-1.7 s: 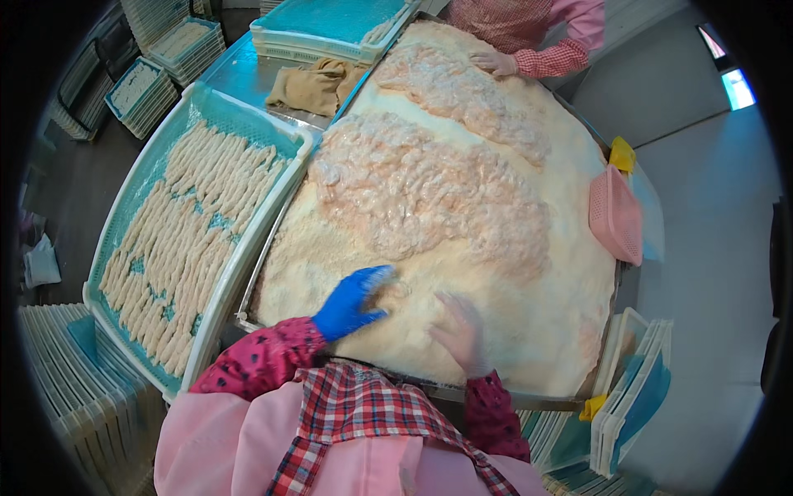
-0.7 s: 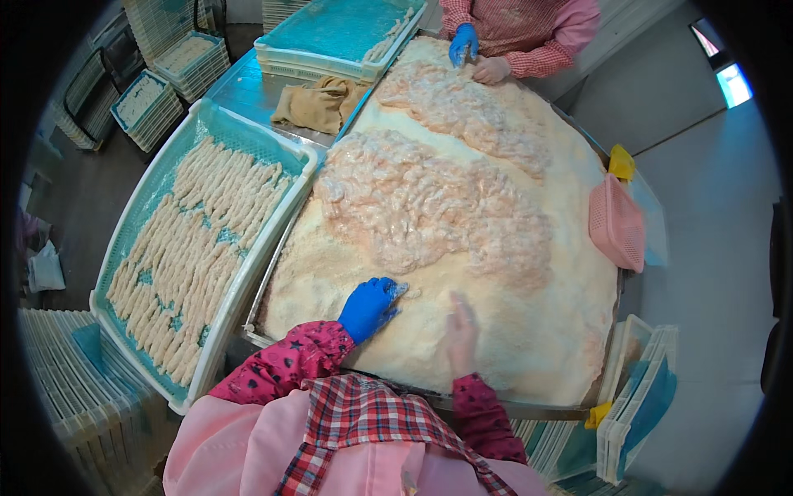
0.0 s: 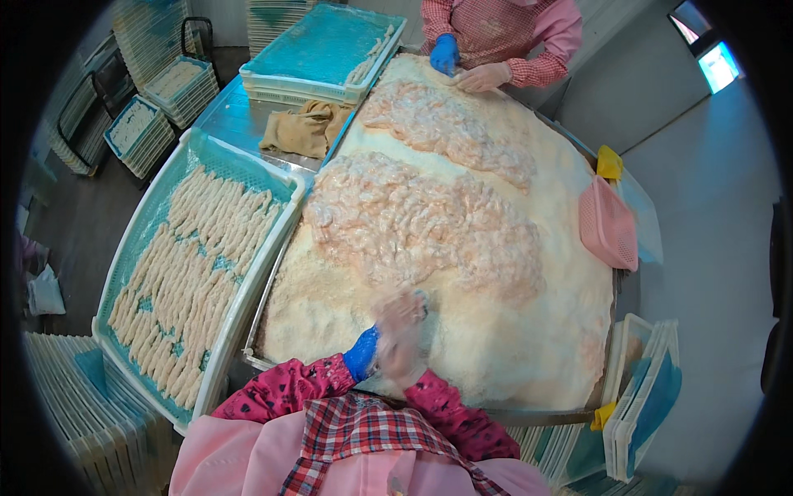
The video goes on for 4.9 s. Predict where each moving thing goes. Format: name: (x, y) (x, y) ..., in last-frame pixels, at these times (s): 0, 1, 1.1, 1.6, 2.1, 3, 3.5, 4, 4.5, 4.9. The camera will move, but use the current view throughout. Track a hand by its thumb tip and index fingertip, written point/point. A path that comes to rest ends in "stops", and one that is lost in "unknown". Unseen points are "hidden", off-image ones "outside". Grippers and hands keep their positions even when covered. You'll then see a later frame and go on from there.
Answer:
breaded chicken strip: (409, 312) (177, 190) (158, 206) hidden hidden hidden hidden hidden hidden hidden
breaded chicken strip: hidden hidden (435, 260) (407, 336) (400, 334) (364, 319) (148, 209) hidden hidden hidden
breaded chicken strip: hidden hidden hidden hidden hidden hidden (431, 289) (392, 319) (424, 342) (386, 322)
left hand: (374, 326)/(382, 287) (165, 171)/(176, 173) (146, 185)/(153, 184) (251, 242)/(258, 227) (397, 351)/(404, 321) (356, 285)/(382, 289) (135, 189)/(144, 186) (201, 196)/(206, 180) (407, 349)/(426, 332) (352, 328)/(360, 306)
right hand: (379, 335)/(372, 299) (448, 269)/(449, 258) (429, 267)/(432, 258) (442, 326)/(436, 315) (493, 350)/(507, 341) (430, 286)/(442, 275) (420, 290)/(428, 281) (429, 353)/(421, 330) (451, 323)/(476, 300) (425, 338)/(425, 320)

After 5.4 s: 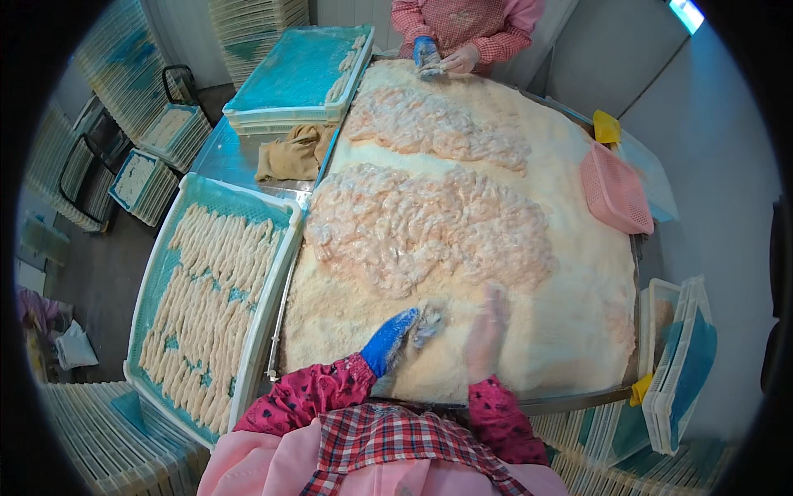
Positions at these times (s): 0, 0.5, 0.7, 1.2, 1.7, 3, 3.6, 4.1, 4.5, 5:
breaded chicken strip: (420, 326) (369, 320) (263, 270) (172, 284) hidden hidden hidden hidden hidden hidden
breaded chicken strip: hidden hidden hidden (422, 233) (441, 313) (426, 320) hidden hidden hidden hidden
breaded chicken strip: hidden hidden hidden hidden hidden hidden (461, 218) (424, 327) (414, 330) (436, 322)
left hand: (416, 315)/(427, 311) (357, 303)/(380, 299) (235, 256)/(256, 241) (159, 278)/(169, 274) (156, 311)/(160, 300) (417, 328)/(421, 311) (418, 343)/(437, 330) (407, 335)/(417, 312) (399, 333)/(401, 305) (425, 336)/(433, 316)
right hand: (466, 313)/(474, 288) (413, 253)/(419, 233) (426, 241)/(425, 227) (428, 233)/(428, 221) (450, 330)/(446, 314) (469, 327)/(470, 307) (448, 226)/(451, 218) (446, 342)/(451, 318) (447, 351)/(449, 325) (462, 335)/(471, 315)

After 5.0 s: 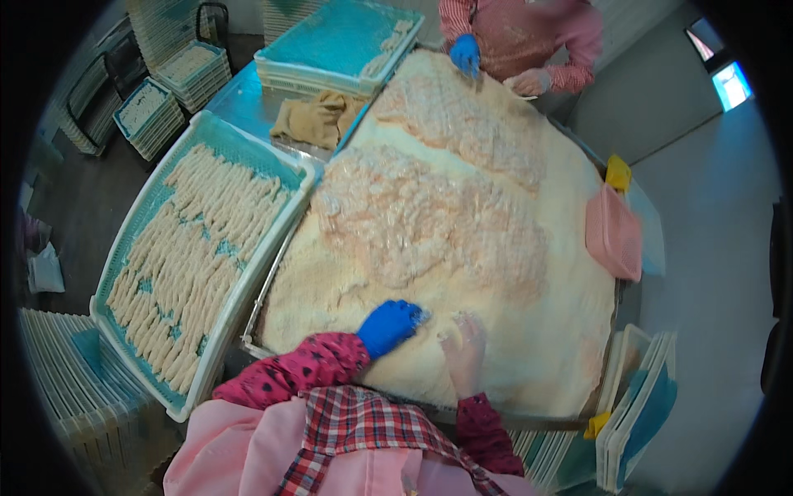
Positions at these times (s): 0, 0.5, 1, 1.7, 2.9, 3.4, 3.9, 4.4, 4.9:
breaded chicken strip: (424, 319) (408, 306) (162, 214) hidden hidden hidden hidden hidden hidden
breaded chicken strip: hidden hidden (450, 226) (447, 291) (358, 314) (351, 301) (372, 308) stops
left hand: (409, 331)/(421, 313) (400, 301)/(413, 292) (141, 208)/(155, 197) (187, 225)/(193, 210) (321, 314)/(340, 312) (346, 301)/(356, 290) (350, 288)/(378, 281) (395, 333)/(397, 307) (365, 295)/(380, 286)
right hand: (447, 338)/(460, 320) (398, 297)/(409, 264) (452, 228)/(447, 217) (453, 297)/(448, 283) (406, 325)/(402, 313) (456, 320)/(466, 301) (395, 324)/(395, 310) (394, 329)/(398, 288) (386, 316)/(407, 274)

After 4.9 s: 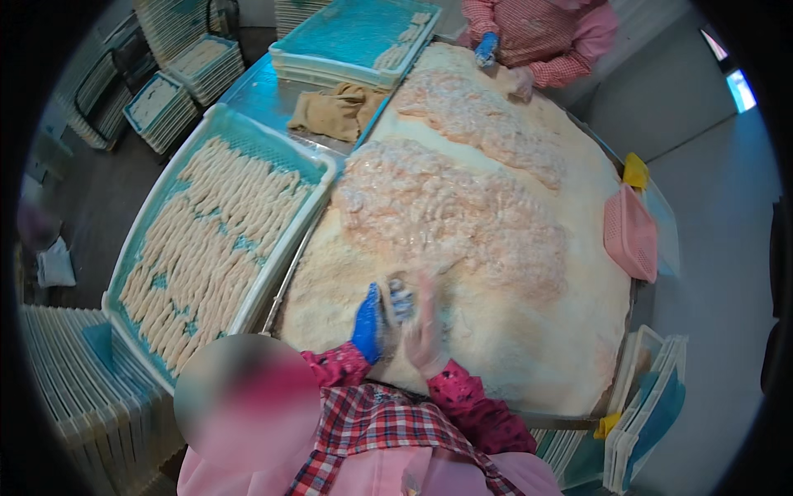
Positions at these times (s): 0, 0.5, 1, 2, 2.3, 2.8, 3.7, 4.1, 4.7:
breaded chicken strip: (389, 304) (268, 242) (160, 210) stops
left hand: (384, 292)/(399, 284) (236, 229)/(257, 218) (134, 195)/(148, 190) (129, 285)/(121, 278) (132, 275)/(125, 270) (136, 273)/(129, 267) (124, 302)/(119, 292) (124, 298)/(126, 287) (342, 331)/(355, 324)
right hand: (407, 317)/(429, 274) (478, 209)/(477, 199) (475, 203)/(474, 191) (491, 210)/(491, 204) (496, 212)/(497, 205) (494, 215)/(494, 209) (499, 210)/(497, 203) (496, 217)/(494, 207) (493, 325)/(493, 310)

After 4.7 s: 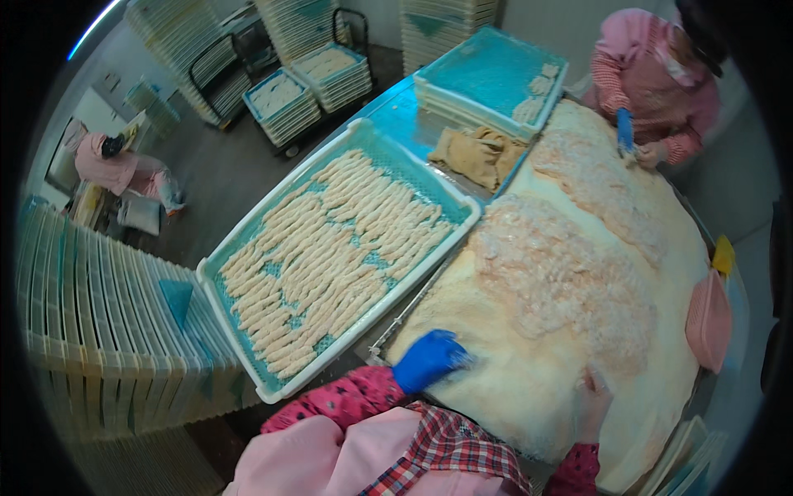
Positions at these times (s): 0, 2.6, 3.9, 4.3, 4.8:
white perforated plastic tray: hidden (743, 407) (728, 330) (712, 296) (524, 241)
left hand: (457, 361)/(472, 357) (376, 247)/(379, 239) (395, 256)/(391, 243) (392, 252)/(390, 243) (232, 189)/(288, 174)

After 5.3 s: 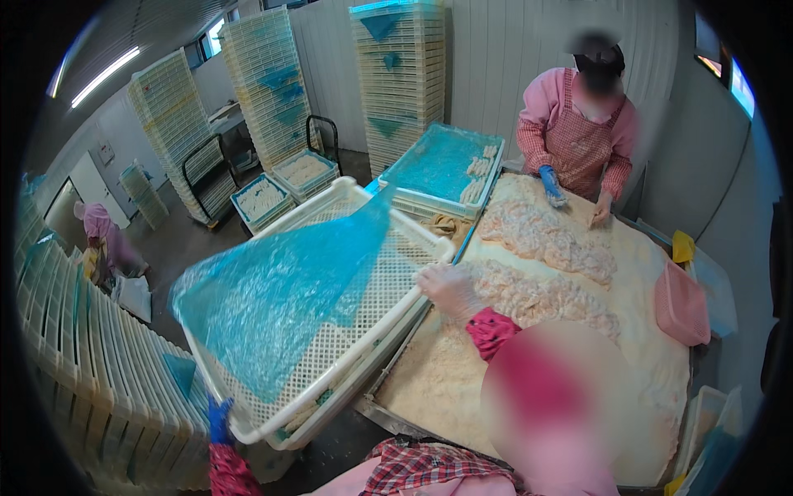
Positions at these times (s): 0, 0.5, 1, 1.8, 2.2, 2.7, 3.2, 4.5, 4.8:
white perforated plastic tray: (316, 310) (317, 325) (337, 320) (354, 304) (354, 304) (354, 304) (354, 304) (313, 323) (320, 321)
blue plastic liner sheet: (279, 291) (281, 314) (288, 310) (295, 248) (290, 254) (268, 231) (271, 261) (303, 326) (310, 325)
left hand: (226, 401)/(207, 381) (238, 419)/(228, 408) (284, 411)/(265, 369) (230, 253)/(222, 225) (269, 347)/(266, 314) (176, 273)/(174, 271) (188, 329)/(190, 322) (257, 419)/(260, 410) (248, 370)/(248, 368)
right hand: (425, 287)/(423, 283) (410, 302)/(408, 297) (362, 331)/(365, 319) (320, 342)/(321, 341) (335, 326)/(334, 327) (325, 189)/(324, 184) (347, 212)/(343, 210) (388, 297)/(386, 287) (393, 301)/(405, 288)

